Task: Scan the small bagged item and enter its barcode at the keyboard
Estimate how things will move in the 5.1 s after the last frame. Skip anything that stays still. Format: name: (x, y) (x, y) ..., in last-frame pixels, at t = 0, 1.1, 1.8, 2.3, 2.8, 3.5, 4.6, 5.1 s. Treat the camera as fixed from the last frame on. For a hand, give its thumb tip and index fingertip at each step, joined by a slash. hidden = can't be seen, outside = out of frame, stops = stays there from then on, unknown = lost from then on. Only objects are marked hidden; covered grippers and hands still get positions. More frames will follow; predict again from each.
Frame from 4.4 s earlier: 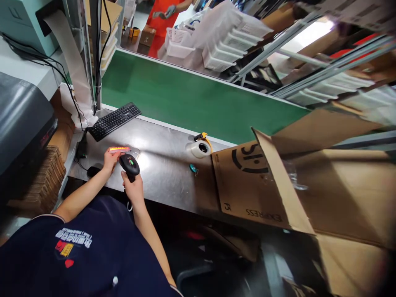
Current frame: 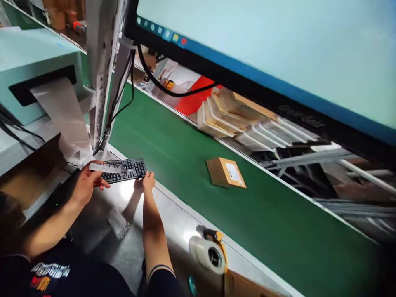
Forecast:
small white barcode-labelled item: (105, 167) (112, 194) (114, 199) stops
black computer keyboard: (115, 172) (110, 196) (110, 202) stops
left hand: (105, 171)/(104, 166) (112, 197)/(107, 192) (113, 205)/(109, 194) stops
right hand: (148, 176)/(151, 175) (139, 206)/(143, 202) (130, 212)/(133, 207) (129, 204)/(133, 200) (136, 216)/(140, 210) (137, 211)/(139, 206) unknown

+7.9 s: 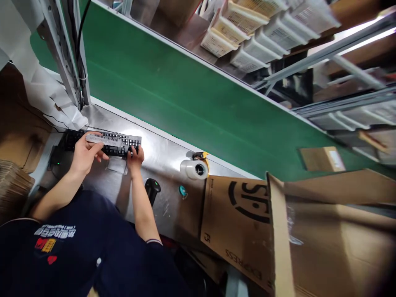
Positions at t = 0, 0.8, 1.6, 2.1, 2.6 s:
small white barcode-labelled item: (102, 139) (102, 140) (91, 144) (58, 176) (10, 208)
left hand: (106, 143)/(99, 136) (105, 142)/(100, 137) (94, 146)/(89, 141) (55, 181)/(56, 167) (2, 224)/(9, 194)

